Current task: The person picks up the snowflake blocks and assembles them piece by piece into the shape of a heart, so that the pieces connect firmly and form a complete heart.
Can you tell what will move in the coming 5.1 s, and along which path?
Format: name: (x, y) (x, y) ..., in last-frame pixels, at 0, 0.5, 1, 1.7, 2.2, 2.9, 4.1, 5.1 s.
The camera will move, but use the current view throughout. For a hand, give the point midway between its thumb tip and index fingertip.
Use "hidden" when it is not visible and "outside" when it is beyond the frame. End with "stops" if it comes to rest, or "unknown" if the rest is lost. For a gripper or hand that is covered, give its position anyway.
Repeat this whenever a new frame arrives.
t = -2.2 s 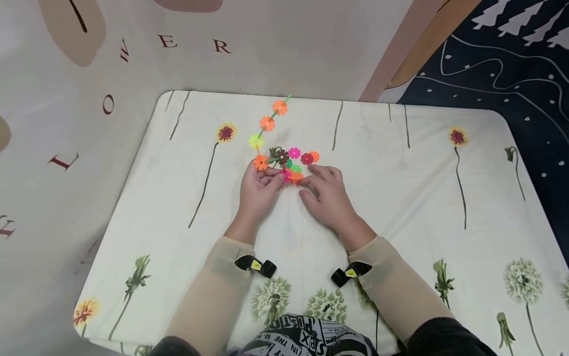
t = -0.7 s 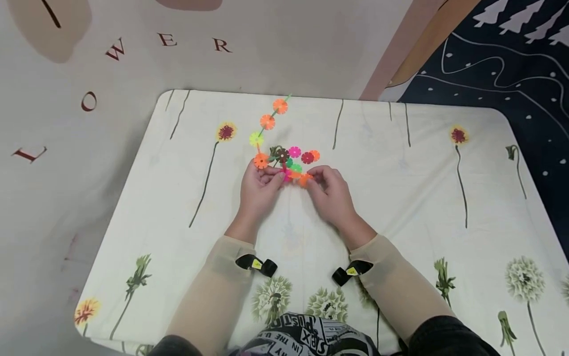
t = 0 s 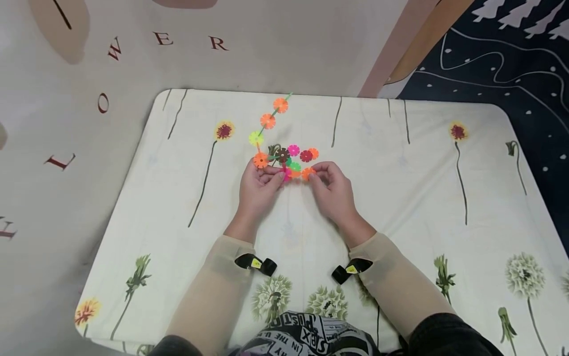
orange snowflake block: (308, 174) (307, 175) (306, 175) (305, 177) (306, 178) (303, 176) (291, 176) (286, 172)
light green snowflake block: (295, 167) (295, 167) (295, 167) (295, 167) (295, 167) (295, 167) (295, 167) (302, 185)
right hand: (303, 172) (303, 173) (303, 173) (302, 176) (302, 177) (298, 176) (290, 187) (292, 186)

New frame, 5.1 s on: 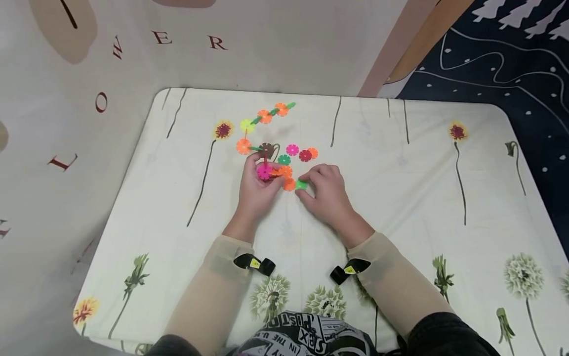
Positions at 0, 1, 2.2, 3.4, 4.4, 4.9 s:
multicolored snowflake block chain: (261, 150) (268, 152) (271, 155) (274, 160) (281, 162) (286, 165)
orange snowflake block: (285, 172) (289, 176) (290, 180) (289, 182) (293, 183) (293, 185)
left hand: (268, 165) (272, 167) (276, 169) (277, 173) (282, 176) (284, 176)
right hand: (291, 185) (295, 176) (294, 174) (289, 178) (295, 174) (293, 176)

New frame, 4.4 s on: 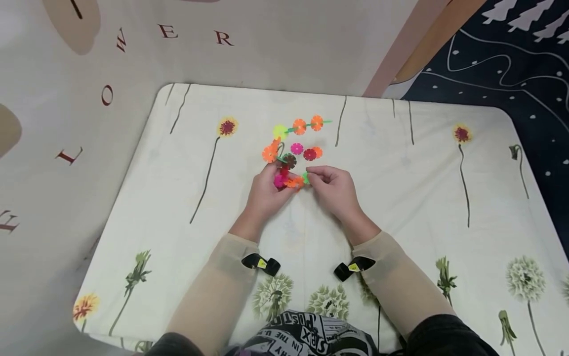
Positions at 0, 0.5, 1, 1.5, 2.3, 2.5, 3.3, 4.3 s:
multicolored snowflake block chain: (286, 160) (291, 163) (290, 163) (284, 155) (270, 149) (273, 150) (276, 150) (281, 152)
orange snowflake block: (298, 182) (298, 184) (297, 183) (294, 178) (286, 170) (286, 171) (288, 172) (292, 176)
light green snowflake block: (306, 179) (307, 181) (304, 183) (306, 175) (296, 166) (297, 167) (299, 170) (302, 175)
orange snowflake block: (297, 186) (297, 186) (297, 186) (297, 186) (297, 186) (297, 186) (314, 168) (311, 169)
left hand: (286, 174) (289, 175) (288, 172) (284, 167) (275, 161) (277, 161) (280, 162) (283, 165)
right hand: (299, 173) (298, 174) (296, 174) (296, 172) (291, 176) (287, 181) (306, 167) (302, 167)

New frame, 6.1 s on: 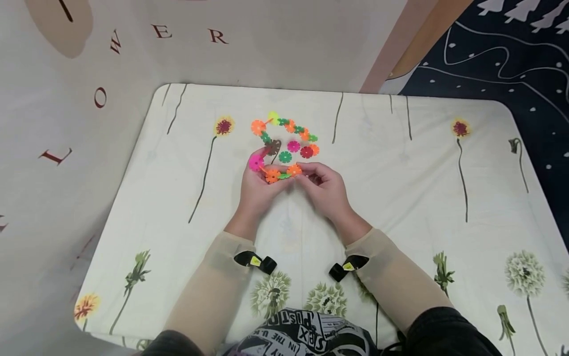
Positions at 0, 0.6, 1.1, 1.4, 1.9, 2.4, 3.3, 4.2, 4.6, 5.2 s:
red snowflake block: (306, 152) (306, 152) (307, 155) (307, 159) (305, 176) (306, 179) (304, 168) (304, 170) (303, 172) (301, 175)

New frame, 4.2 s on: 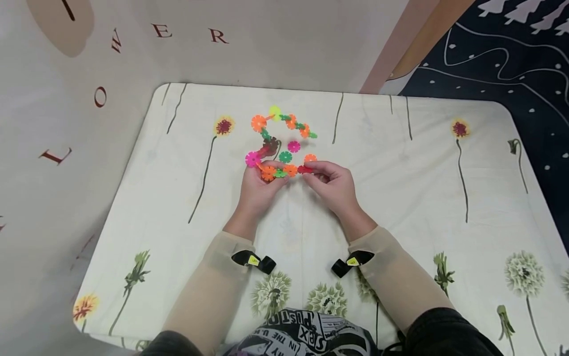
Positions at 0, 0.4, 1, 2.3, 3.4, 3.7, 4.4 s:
right hand: (296, 170) (294, 173) (291, 178) (298, 171) (307, 162) (306, 163) (302, 166)

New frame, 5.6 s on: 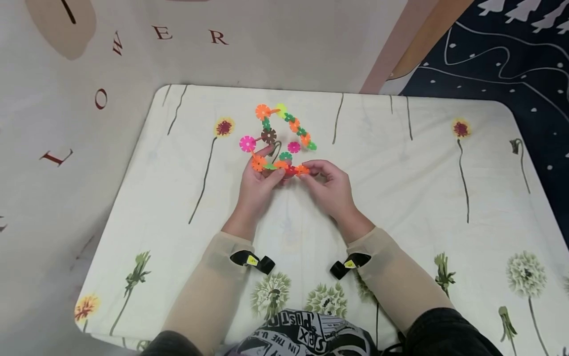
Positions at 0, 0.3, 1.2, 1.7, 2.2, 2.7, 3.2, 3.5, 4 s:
multicolored snowflake block chain: (269, 136) (267, 137) (252, 139) (250, 138) (248, 138) (245, 139) stops
orange snowflake block: (259, 163) (256, 164) (244, 166) (243, 165) (241, 166) stops
light green snowflake block: (270, 166) (267, 168) (255, 169) (254, 168) (252, 168) stops
orange snowflake block: (281, 166) (277, 171) (266, 170) (264, 169) stops
red snowflake block: (292, 170) (287, 174) (277, 171) (275, 170) stops
orange snowflake block: (302, 170) (298, 173) (288, 170) (286, 168) (285, 167) stops
dark green snowflake block: (285, 157) (285, 157) (285, 157) (285, 157) (294, 170) (295, 166) stops
right hand: (294, 171) (291, 173) (285, 179) (276, 173) (285, 173) (288, 165) stops

